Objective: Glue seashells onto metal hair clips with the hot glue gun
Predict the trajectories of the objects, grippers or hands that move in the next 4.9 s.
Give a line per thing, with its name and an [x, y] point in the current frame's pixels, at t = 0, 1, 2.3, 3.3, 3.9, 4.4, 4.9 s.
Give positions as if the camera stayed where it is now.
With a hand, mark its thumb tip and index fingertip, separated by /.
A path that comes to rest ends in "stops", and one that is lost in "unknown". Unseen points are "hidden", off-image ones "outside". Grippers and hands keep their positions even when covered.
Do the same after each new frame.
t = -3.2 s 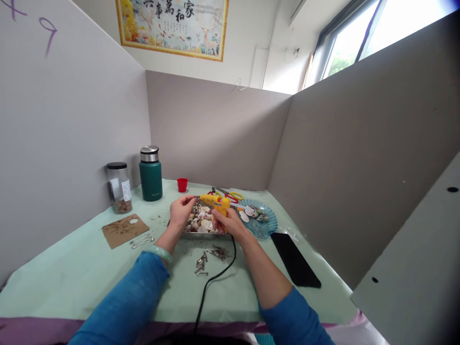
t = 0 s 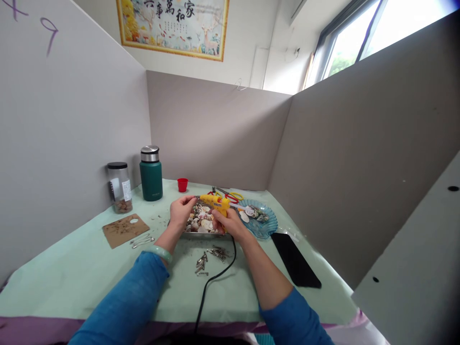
yellow hot glue gun: [218, 202] [219, 202] [218, 202] [218, 203] [215, 210] [201, 225] [201, 225]
right hand: [213, 210]/[210, 221] [213, 210]/[211, 220] [212, 211]/[210, 219] [213, 211]/[210, 220] [211, 218]/[215, 217] [219, 221]/[219, 221] [219, 224]/[218, 222]

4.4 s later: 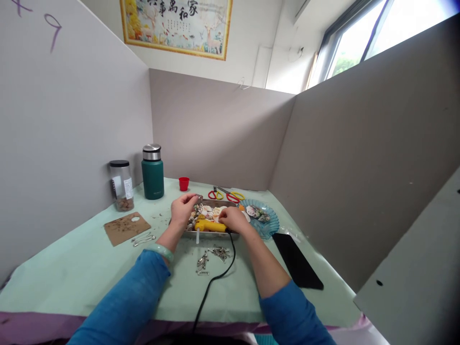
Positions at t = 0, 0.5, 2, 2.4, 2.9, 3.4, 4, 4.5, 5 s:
metal hair clip with shells: [199, 196] [200, 196] [205, 199] [204, 198] [204, 198] [204, 199] [204, 198] [205, 199] [208, 201]
left hand: [199, 196]/[198, 195] [199, 197]/[198, 196] [205, 199]/[204, 199] [204, 201]/[204, 199] [203, 202]/[205, 201] [203, 201]/[206, 200] [203, 201]/[205, 200] [204, 198]/[203, 198] [208, 203]/[208, 203]
right hand: [221, 220]/[220, 220] [221, 223]/[219, 222] [210, 200]/[210, 199] [208, 201]/[207, 201] [207, 202]/[208, 202] [207, 202]/[208, 202] [206, 203]/[208, 202] [214, 202]/[212, 202] [213, 203]/[211, 203]

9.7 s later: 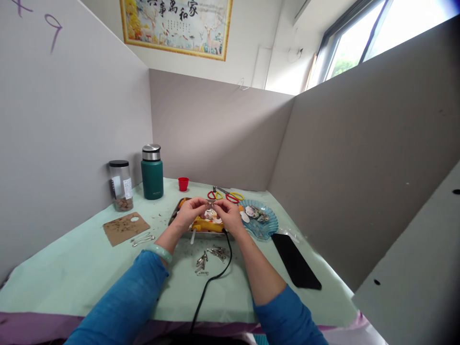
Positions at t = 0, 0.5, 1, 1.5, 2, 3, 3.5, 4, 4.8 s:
metal hair clip with shells: [211, 202] [212, 202] [210, 203] [212, 203] [261, 209] [265, 216] [266, 219] [265, 220] [262, 222]
right hand: [213, 205]/[212, 207] [215, 205]/[215, 209] [212, 206]/[213, 208] [215, 205]/[215, 206] [265, 209]/[263, 209] unknown

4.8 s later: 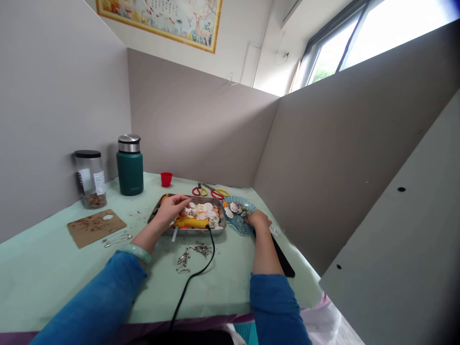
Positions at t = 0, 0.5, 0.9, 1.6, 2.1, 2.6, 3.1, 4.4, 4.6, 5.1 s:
yellow hot glue gun: [190, 222] [190, 222] [190, 222] [190, 222] [190, 222] [190, 222] [190, 222] [190, 222] [186, 219] [222, 191]
metal hair clip with shells: [245, 218] hidden hidden [241, 217] [236, 209] [196, 197] [242, 216] hidden hidden hidden
left hand: [194, 200]/[191, 202] [194, 200]/[191, 202] [194, 200]/[191, 202] [195, 200]/[191, 203] [193, 198]/[191, 201] [188, 197]/[189, 201] [181, 197]/[182, 195] [191, 198]/[190, 197] [188, 197]/[187, 197] [182, 200]/[182, 200]

